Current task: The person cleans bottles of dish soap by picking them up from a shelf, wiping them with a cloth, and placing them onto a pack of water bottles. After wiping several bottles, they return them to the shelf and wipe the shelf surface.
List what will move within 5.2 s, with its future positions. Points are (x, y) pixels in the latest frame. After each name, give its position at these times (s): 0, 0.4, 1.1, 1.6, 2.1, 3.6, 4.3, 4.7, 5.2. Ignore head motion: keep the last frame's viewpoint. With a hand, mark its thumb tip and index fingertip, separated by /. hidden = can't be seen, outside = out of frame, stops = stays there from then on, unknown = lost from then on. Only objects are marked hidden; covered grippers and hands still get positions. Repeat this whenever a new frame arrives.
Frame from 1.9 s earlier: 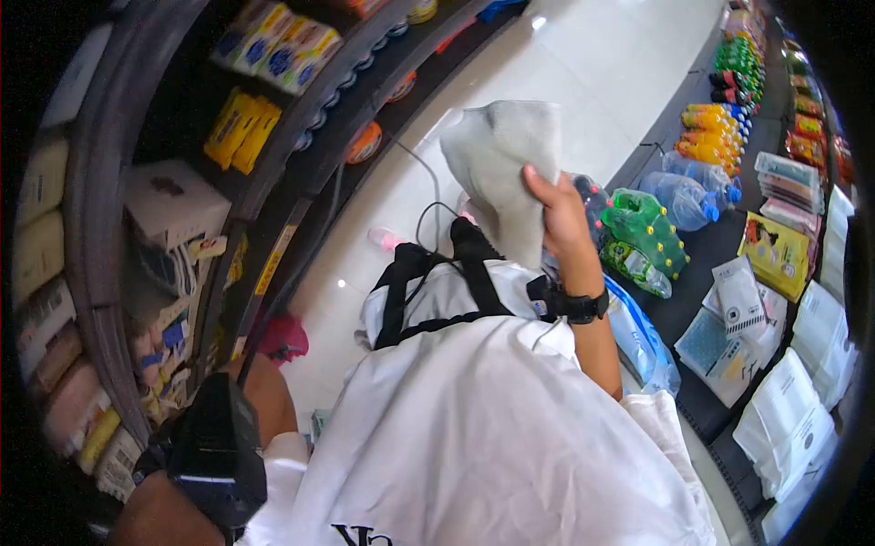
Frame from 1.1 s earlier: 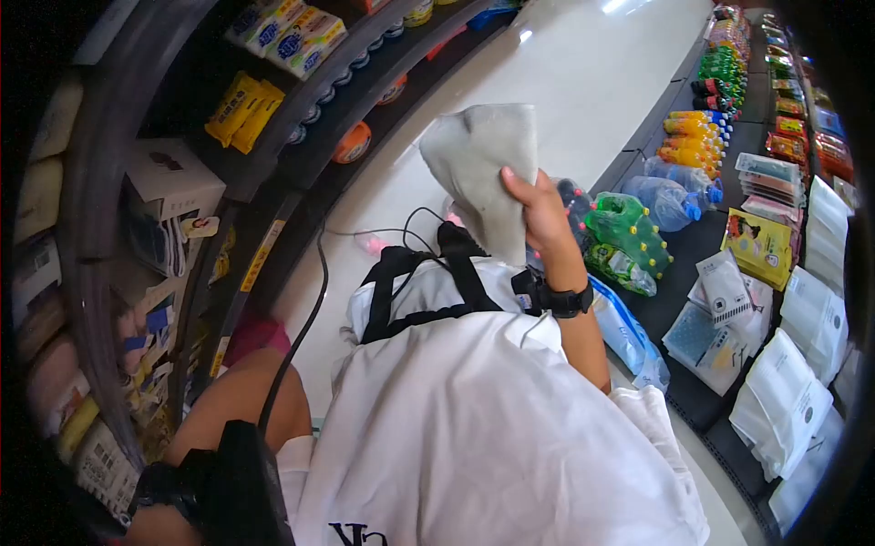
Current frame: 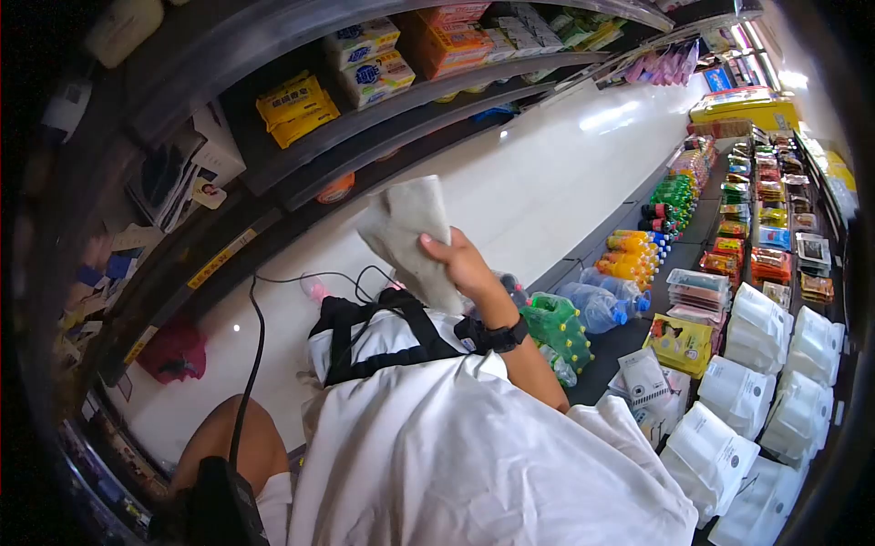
white cleaning cloth: (410, 232) (334, 258) (239, 322) (294, 321) (313, 329) (242, 539) (275, 541) (264, 539) (279, 525)
right hand: (423, 234)/(409, 233) (341, 263)/(335, 262) (244, 321)/(250, 318) (289, 308)/(294, 307) (311, 321)/(315, 315) (235, 543)/(234, 537) (264, 544)/(264, 538) (255, 540)/(254, 533) (274, 526)/(273, 517)

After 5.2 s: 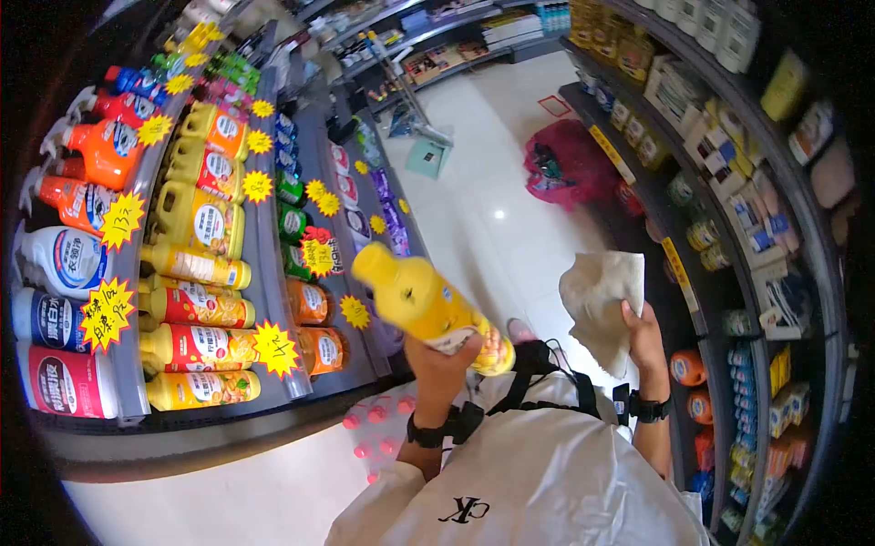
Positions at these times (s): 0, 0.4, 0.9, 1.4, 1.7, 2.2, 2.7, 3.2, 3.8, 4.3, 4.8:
white cleaning cloth: (602, 300) (631, 328) (623, 319) (616, 266) (591, 255) (570, 262) (579, 269) (606, 255) (628, 212) (564, 181) (429, 198)
yellow dish soap bottle: (435, 311) (565, 325) (565, 341) (552, 334) (559, 333) (557, 339) (569, 337) (588, 337) (615, 295) (553, 219) (465, 227)
left hand: (475, 334)/(446, 306) (582, 339)/(581, 324) (576, 348)/(582, 337) (567, 360)/(569, 333) (571, 353)/(572, 321) (560, 336)/(567, 315) (579, 339)/(581, 313) (598, 359)/(592, 322) (591, 356)/(610, 338) (562, 283)/(542, 260) (445, 299)/(480, 268)
right hand: (623, 303)/(613, 299) (659, 331)/(649, 318) (644, 324)/(634, 312) (639, 284)/(622, 263) (594, 308)/(578, 274) (579, 319)/(571, 280) (594, 342)/(575, 300) (628, 275)/(622, 252) (672, 235)/(642, 227) (557, 188)/(554, 181) (486, 189)/(460, 190)

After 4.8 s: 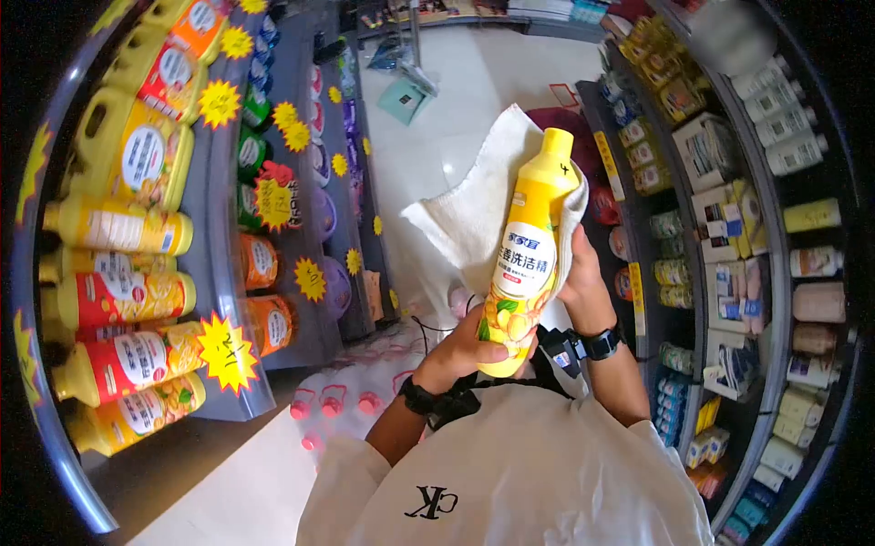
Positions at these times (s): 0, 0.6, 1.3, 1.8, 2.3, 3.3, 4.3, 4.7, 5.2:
white cleaning cloth: (489, 201) (437, 183) (501, 153) (476, 222) (513, 198) (621, 181) (524, 293) (594, 197) (549, 281)
yellow dish soap bottle: (528, 255) (464, 238) (509, 222) (522, 212) (564, 229) (572, 221) (522, 180) (538, 296) (511, 231)
left hand: (506, 357)/(533, 311) (494, 329)/(470, 289) (517, 315)/(488, 271) (537, 316)/(503, 280) (558, 359)/(570, 305) (555, 308)/(547, 259) (475, 274)/(541, 281) (491, 301)/(546, 286) (477, 283)/(523, 265)
right hand: (578, 227)/(529, 202) (463, 209)/(448, 180) (521, 191)/(506, 150) (522, 283)/(507, 217) (600, 263)/(537, 190) (636, 221)/(588, 186) (541, 372)/(505, 345) (581, 320)/(564, 225) (568, 351)/(543, 301)

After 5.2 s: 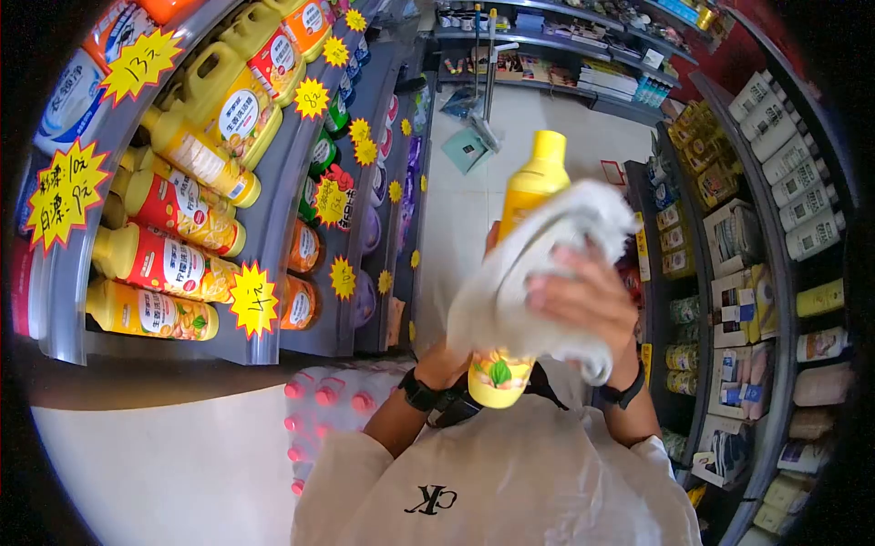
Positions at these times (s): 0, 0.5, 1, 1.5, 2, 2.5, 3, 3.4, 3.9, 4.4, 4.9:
white cleaning cloth: (540, 280) (513, 324) (506, 359) (499, 341) (526, 257) (555, 261) (557, 266) (528, 353) (588, 367) (590, 384) (541, 407)
yellow dish soap bottle: (524, 253) (487, 252) (510, 269) (509, 255) (519, 369) (526, 307) (518, 307) (505, 257) (547, 290) (534, 366) (429, 443)
left hand: (486, 286)/(529, 286) (468, 274)/(515, 268) (505, 303)/(531, 287) (479, 298)/(516, 296) (499, 302)/(504, 280) (497, 278)/(521, 268) (475, 277)/(538, 297) (470, 268)/(517, 273) (564, 308)/(551, 272) (536, 364)/(517, 338) (431, 427)/(417, 426)
right hand: (547, 342)/(534, 297) (538, 379)/(520, 355) (527, 420)/(500, 409) (508, 418)/(484, 386) (524, 358)/(505, 289) (564, 318)/(551, 277) (594, 327)/(554, 298) (588, 416)/(541, 399) (578, 359)/(553, 323) (588, 412)/(551, 378) (500, 464)/(479, 427)

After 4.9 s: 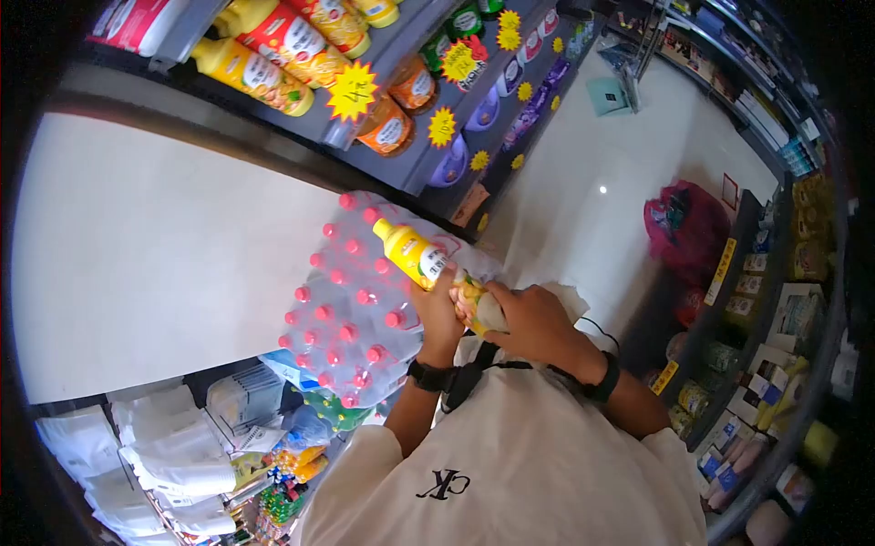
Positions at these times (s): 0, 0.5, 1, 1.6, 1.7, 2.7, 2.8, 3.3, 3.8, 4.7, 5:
white cleaning cloth: (558, 303) (460, 276) (446, 262) (454, 271) (455, 271) (537, 265) (557, 256) (645, 289) (672, 280) (604, 369) (614, 353)
yellow dish soap bottle: (437, 272) (363, 246) (352, 237) (354, 242) (353, 241) (372, 252) stops
yellow dish soap bottle: (254, 75) (254, 75) (254, 75) (254, 75) (254, 75) (198, 210) (184, 245) (531, 279) (609, 354) (545, 433) (540, 446)
left hand: (449, 265)/(438, 261) (374, 235)/(381, 239) (363, 233)/(372, 259) (274, 138)/(265, 138) (270, 114)/(256, 119) (234, 183)/(207, 174) (223, 242)/(204, 206) (505, 267)/(549, 268) (605, 291)/(633, 334) (599, 332)/(623, 343) (603, 335)/(628, 346)
right hand: (488, 336)/(492, 286) (398, 284)/(411, 256) (399, 272)/(398, 244) (401, 283)/(412, 249) (401, 283)/(413, 248) (578, 251)/(566, 238) (610, 246)/(591, 230) (676, 306)/(669, 276) (644, 353)/(659, 296) (581, 451)/(586, 406) (575, 436)/(576, 391)

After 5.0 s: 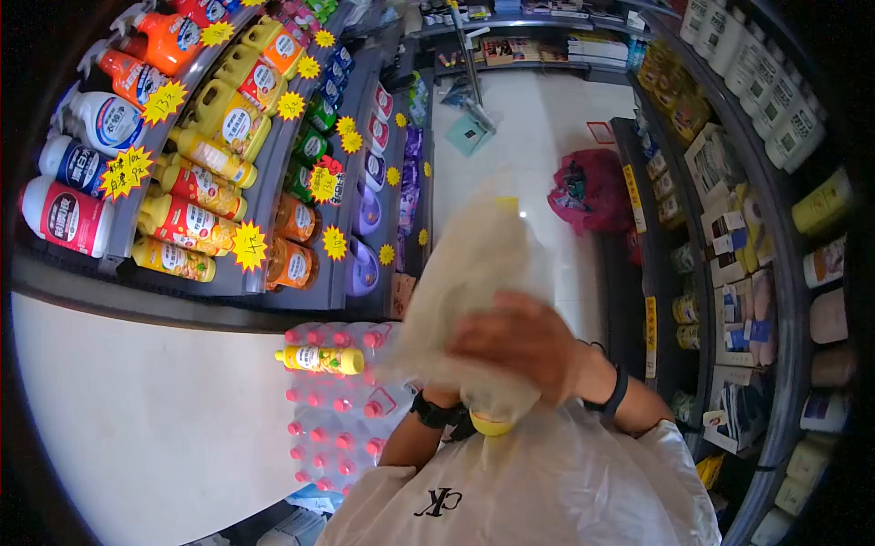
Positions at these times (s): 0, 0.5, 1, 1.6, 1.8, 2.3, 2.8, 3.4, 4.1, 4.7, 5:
white cleaning cloth: (472, 307) (499, 249) (475, 250) (469, 273) (473, 383) (567, 230) (468, 297) (471, 349) (474, 379) (466, 357) (452, 315)
yellow dish soap bottle: (492, 420) (516, 355) (508, 345) (510, 357) (479, 275) (490, 317) (507, 375) (482, 256) (468, 283) (453, 266) (501, 404)
left hand: (474, 305)/(518, 302) (484, 314)/(526, 305) (482, 301)/(502, 277) (491, 306)/(511, 292) (465, 316)/(498, 311) (467, 291)/(508, 298) (459, 291)/(502, 279) (449, 306)/(479, 296) (435, 280)/(485, 279) (419, 286)/(472, 282) (471, 308)/(494, 291)
right hand: (497, 389)/(461, 351) (521, 322)/(500, 262) (496, 320)/(476, 265) (491, 358)/(473, 305) (525, 429)/(496, 409) (593, 265)/(578, 235) (508, 360)/(484, 335) (503, 417)/(475, 380) (528, 424)/(495, 401) (534, 397)/(493, 373) (480, 395)/(455, 352)

